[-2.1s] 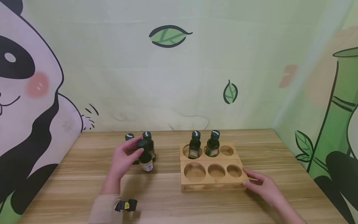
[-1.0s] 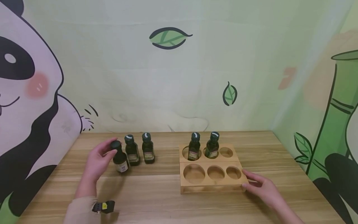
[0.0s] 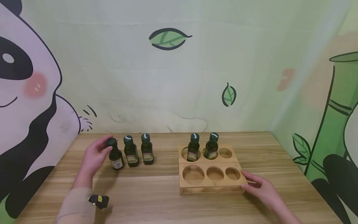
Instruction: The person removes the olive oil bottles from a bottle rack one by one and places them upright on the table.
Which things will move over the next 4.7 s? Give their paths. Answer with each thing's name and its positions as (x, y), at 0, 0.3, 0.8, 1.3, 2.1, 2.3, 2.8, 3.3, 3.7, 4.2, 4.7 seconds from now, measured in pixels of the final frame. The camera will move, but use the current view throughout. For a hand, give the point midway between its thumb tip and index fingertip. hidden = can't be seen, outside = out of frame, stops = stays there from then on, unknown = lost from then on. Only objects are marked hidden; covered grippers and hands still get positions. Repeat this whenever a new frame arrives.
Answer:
left hand: (117, 138) (116, 137) (115, 137) (108, 138) (107, 144) (113, 146) (125, 148) (144, 150) (155, 152) (163, 154) (172, 154)

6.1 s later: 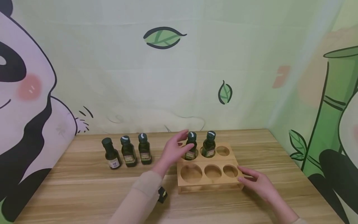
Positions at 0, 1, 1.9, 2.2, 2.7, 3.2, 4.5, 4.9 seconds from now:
dark olive oil bottle with gold label: (191, 146) (191, 146) (190, 144) (188, 144) (184, 147) (174, 150) (151, 162) (146, 164)
left hand: (189, 135) (191, 134) (189, 131) (187, 129) (184, 131) (174, 134) (152, 145) (148, 148)

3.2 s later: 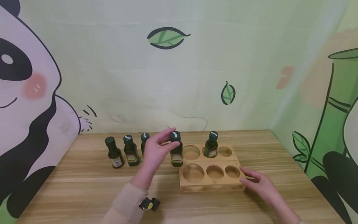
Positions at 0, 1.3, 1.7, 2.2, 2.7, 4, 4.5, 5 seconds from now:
dark olive oil bottle with gold label: (176, 149) (153, 161) (149, 163) (145, 166) stops
left hand: (176, 133) (154, 145) (150, 148) (147, 150) (146, 151) (144, 151) (141, 152) (136, 147)

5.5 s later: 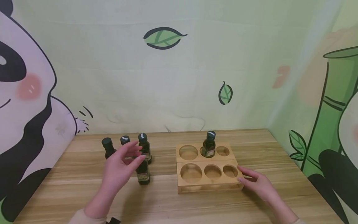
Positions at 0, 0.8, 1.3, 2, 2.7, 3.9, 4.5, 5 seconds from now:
left hand: (143, 146) (166, 148) (180, 149) (196, 141) (205, 131) (209, 132) (208, 129) (206, 126)

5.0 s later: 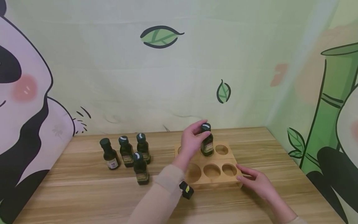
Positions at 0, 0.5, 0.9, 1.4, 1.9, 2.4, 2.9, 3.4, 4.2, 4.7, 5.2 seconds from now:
dark olive oil bottle with gold label: (207, 140) (207, 143) (206, 148) (202, 154) (196, 161) (183, 165) (171, 170) (157, 176) (131, 182) (124, 177) (121, 174)
left hand: (204, 125) (204, 127) (204, 131) (201, 137) (194, 144) (182, 147) (170, 152) (158, 158) (134, 164) (127, 159) (125, 157)

